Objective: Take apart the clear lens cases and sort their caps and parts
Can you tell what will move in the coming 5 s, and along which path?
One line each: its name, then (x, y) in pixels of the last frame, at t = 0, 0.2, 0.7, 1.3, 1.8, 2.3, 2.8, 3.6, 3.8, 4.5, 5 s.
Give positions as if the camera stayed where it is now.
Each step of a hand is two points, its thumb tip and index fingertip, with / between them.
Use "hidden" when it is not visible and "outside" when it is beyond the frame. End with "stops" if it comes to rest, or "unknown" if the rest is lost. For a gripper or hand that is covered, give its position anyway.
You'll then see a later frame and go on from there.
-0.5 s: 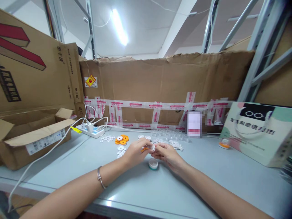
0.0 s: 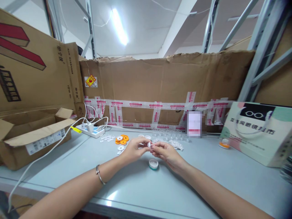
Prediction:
white lens holder stem: (149, 145) (146, 145) (138, 142) (148, 143) (149, 145) (151, 148) (152, 148) (144, 142) (150, 143) (180, 146) hidden
white lens basket: (150, 145) (151, 144) (162, 141) hidden hidden hidden hidden hidden hidden hidden hidden
white lens basket: hidden (142, 146) (136, 143) (149, 143) (150, 145) (152, 148) (153, 148) (163, 143) hidden hidden hidden
left hand: (152, 149)/(153, 145) (151, 148)/(155, 143) (144, 139)/(147, 135) (149, 143)/(149, 143) (150, 148)/(154, 143) (149, 150)/(152, 149) (150, 150)/(154, 149) (145, 141)/(149, 141) (147, 145)/(150, 144) (148, 148)/(150, 146) (155, 175)/(152, 162)
right hand: (151, 146)/(153, 148) (151, 144)/(153, 147) (162, 140)/(162, 141) (153, 143)/(150, 142) (151, 146)/(151, 146) (150, 146)/(147, 149) (152, 146)/(150, 148) (163, 141)/(162, 143) (155, 143)/(154, 140) (177, 144)/(182, 148) (154, 171)/(155, 160)

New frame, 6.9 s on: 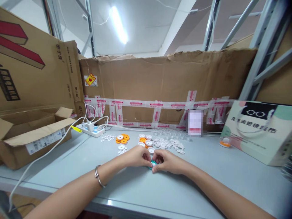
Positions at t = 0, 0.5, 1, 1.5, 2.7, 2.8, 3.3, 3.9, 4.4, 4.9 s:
small white gear: hidden hidden (153, 163) hidden hidden (147, 154) (131, 152) hidden hidden hidden
left hand: (153, 167)/(150, 165) (147, 162)/(147, 164) (125, 150)/(125, 153) (152, 166)/(152, 164) (151, 161)/(151, 161) (143, 156)/(144, 158) (129, 151)/(127, 153) (151, 163)/(150, 162) stops

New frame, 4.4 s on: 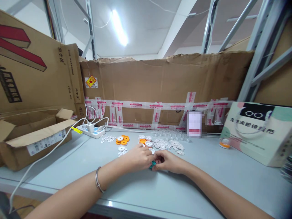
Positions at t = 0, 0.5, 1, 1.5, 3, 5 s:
teal cap cover: (152, 165) (153, 165) (151, 164) (151, 164) (127, 139) hidden
white center gear: hidden hidden hidden hidden (151, 165) (138, 146)
left hand: (152, 163)/(149, 161) (152, 164)/(148, 163) (147, 157)/(146, 158) (105, 148)/(106, 149) (125, 139)/(125, 140) (140, 146)/(138, 147)
right hand: (153, 171)/(155, 165) (152, 171)/(155, 165) (152, 171)/(153, 165) (153, 170)/(152, 163) (153, 162)/(152, 158) unknown

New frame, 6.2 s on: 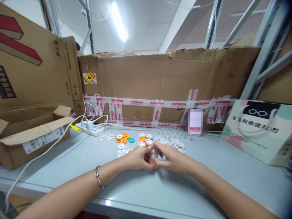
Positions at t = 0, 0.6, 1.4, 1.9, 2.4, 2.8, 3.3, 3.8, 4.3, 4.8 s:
clear lens case cup: (154, 155) (188, 126) (195, 143) stops
white lens holder stem: hidden (153, 159) (155, 158) (163, 137) (155, 143) (154, 144) (150, 144) (152, 147) (152, 146) (144, 142)
white lens basket: hidden hidden hidden hidden (157, 142) (155, 143) (151, 143) (153, 148) (154, 147) (164, 135)
left hand: (154, 168)/(153, 163) (156, 168)/(153, 164) (158, 170)/(154, 163) (159, 172)/(154, 163) (156, 148)/(157, 152) (156, 148)/(157, 147) (153, 146)/(155, 143) (151, 150)/(153, 152) (152, 149)/(152, 150) (150, 142)/(151, 138)
right hand: (157, 160)/(153, 156) (188, 126)/(191, 124) (157, 155)/(160, 150) (158, 140)/(159, 143) (158, 144)/(152, 141) (156, 146)/(150, 141) (153, 143)/(150, 141) (152, 146)/(151, 150) (153, 146)/(152, 148) (162, 135)/(163, 137)

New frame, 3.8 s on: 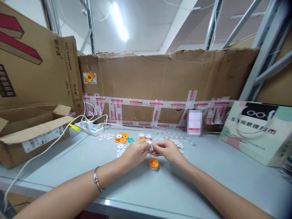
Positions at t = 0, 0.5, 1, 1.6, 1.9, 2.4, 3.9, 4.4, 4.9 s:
white lens holder stem: (150, 147) (150, 146) (143, 142) (145, 143) (150, 143) stops
white lens basket: (151, 148) (152, 147) (162, 135) (165, 139) hidden hidden hidden hidden hidden
white lens basket: hidden hidden (139, 144) (141, 144) (151, 143) stops
left hand: (150, 150)/(152, 151) (150, 149)/(151, 150) (149, 142)/(150, 138) (149, 143)/(152, 143) (150, 144)/(152, 146) (150, 146)/(152, 144) stops
right hand: (151, 146)/(149, 150) (151, 146)/(150, 148) (161, 135)/(161, 137) (163, 139)/(165, 139) (153, 145)/(152, 146) (150, 144)/(150, 147) (151, 142)/(148, 143) (151, 142)/(149, 145) (152, 142)/(150, 145)

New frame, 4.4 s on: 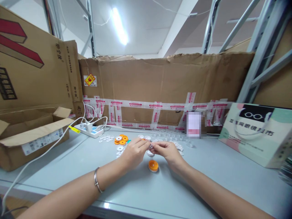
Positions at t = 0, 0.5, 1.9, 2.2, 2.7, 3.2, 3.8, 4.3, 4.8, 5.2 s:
orange cap body: (153, 165) (153, 165) (153, 165) (153, 165) (153, 165) (155, 166) (156, 162) (151, 148) stops
white lens holder stem: (150, 146) (150, 146) (149, 145) (178, 146) hidden hidden hidden hidden hidden hidden
left hand: (148, 147)/(151, 147) (148, 148)/(151, 148) (150, 149)/(153, 144) (150, 150)/(152, 145) (155, 181)/(150, 165) (153, 175)/(151, 167) (153, 174)/(150, 166) (151, 176)/(151, 167) (153, 176)/(151, 165) (154, 173)/(150, 169)
right hand: (151, 144)/(149, 147) (151, 144)/(149, 147) (151, 145)/(152, 149) (173, 143)/(179, 148) (160, 168)/(161, 158) (157, 175)/(158, 168) (158, 171)/(155, 162) (150, 152)/(150, 146) (156, 164)/(152, 155) (153, 179)/(153, 167)

